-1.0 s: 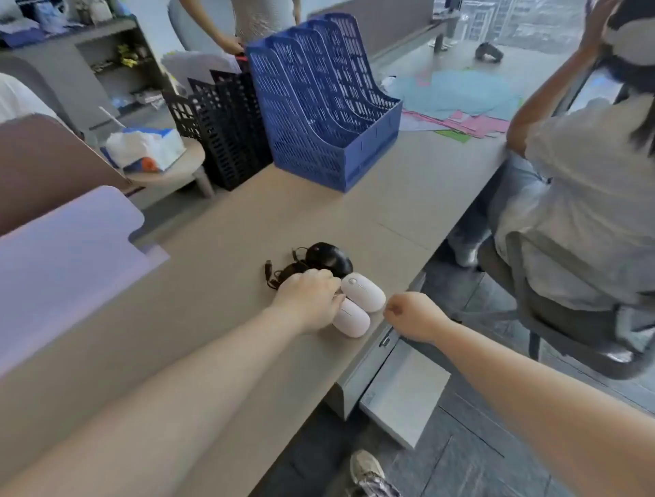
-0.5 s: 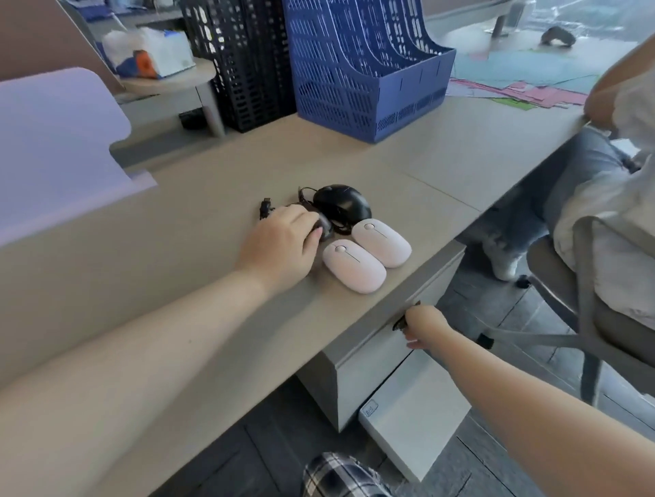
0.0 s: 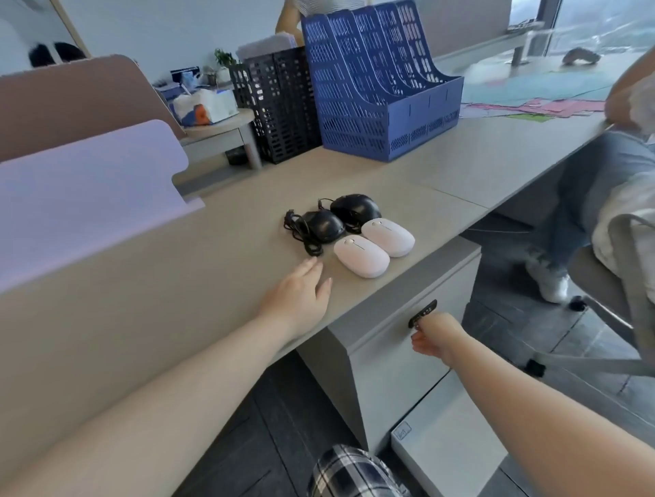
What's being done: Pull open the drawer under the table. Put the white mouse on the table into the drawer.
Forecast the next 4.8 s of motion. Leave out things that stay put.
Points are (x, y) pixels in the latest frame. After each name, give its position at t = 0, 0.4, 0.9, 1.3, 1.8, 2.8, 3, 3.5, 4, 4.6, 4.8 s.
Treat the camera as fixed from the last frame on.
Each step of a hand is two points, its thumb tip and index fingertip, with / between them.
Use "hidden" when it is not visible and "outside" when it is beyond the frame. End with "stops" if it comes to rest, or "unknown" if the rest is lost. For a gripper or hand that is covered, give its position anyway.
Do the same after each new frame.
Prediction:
light wooden drawer: (409, 326) (422, 335) (430, 350) (466, 381) (484, 406) (503, 404) stops
pinkish white wireless mouse: (361, 256) (361, 256) (361, 256) (361, 256) (361, 256) (365, 252) (365, 252) (443, 290) (463, 362) (466, 386) (452, 380)
white wireless mouse: (388, 237) (388, 237) (388, 237) (388, 237) (388, 237) (385, 233) (381, 230) (461, 263) (468, 340) (462, 353) (475, 362)
left hand: (328, 278)/(320, 258) (330, 281)/(320, 259) (328, 280)/(321, 259) (327, 284)/(320, 264) (327, 285)/(321, 265) (393, 266)/(341, 225) (392, 268)/(339, 221) (471, 310)/(407, 246) (485, 379)/(430, 319) (484, 407)/(428, 335) (485, 364)/(439, 320)
right hand: (421, 331)/(416, 337) (448, 343)/(444, 354) (450, 344)/(433, 342) (518, 384)/(546, 399) (589, 444)/(609, 483) (385, 241)/(392, 208) (378, 237)/(381, 217) (463, 282)/(463, 246) (471, 356)/(468, 321) (468, 369)/(467, 343) (471, 330)/(466, 321)

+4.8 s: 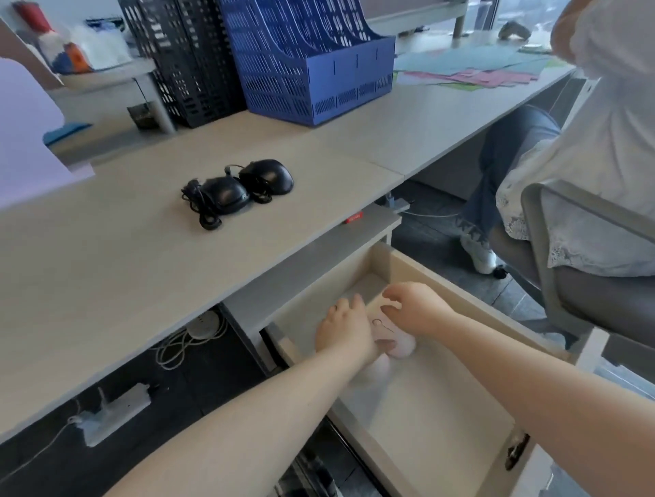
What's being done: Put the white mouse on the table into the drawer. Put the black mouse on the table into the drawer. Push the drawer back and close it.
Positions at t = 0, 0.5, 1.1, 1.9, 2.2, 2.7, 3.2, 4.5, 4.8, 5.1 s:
light wooden drawer: (435, 389) (435, 389) (435, 389) (435, 389) (435, 389) (435, 389) (435, 389) (435, 389) (418, 376) (396, 360)
black wired mouse: (224, 195) (220, 188) (226, 196) (240, 212) (277, 233) (376, 352) (400, 391) (416, 444) stops
black wired mouse: (266, 177) (266, 177) (263, 172) (298, 183) (333, 199) (440, 311) (451, 373) (456, 405) stops
left hand: (394, 337)/(355, 294) (268, 187)/(229, 165) (243, 202)/(223, 175) (258, 231)/(246, 204) (299, 251)/(285, 226) (404, 359)/(395, 325) (424, 415)/(410, 372) (370, 285)/(361, 267) (308, 251)/(285, 219) (287, 236)/(269, 226)
right hand: (384, 303)/(383, 294) (298, 185)/(310, 165) (261, 182)/(271, 154) (301, 194)/(306, 167) (337, 210)/(342, 183) (436, 322)/(434, 299) (449, 388)/(444, 360) (514, 361)/(546, 316) (551, 371)/(581, 368) (508, 361)/(503, 359)

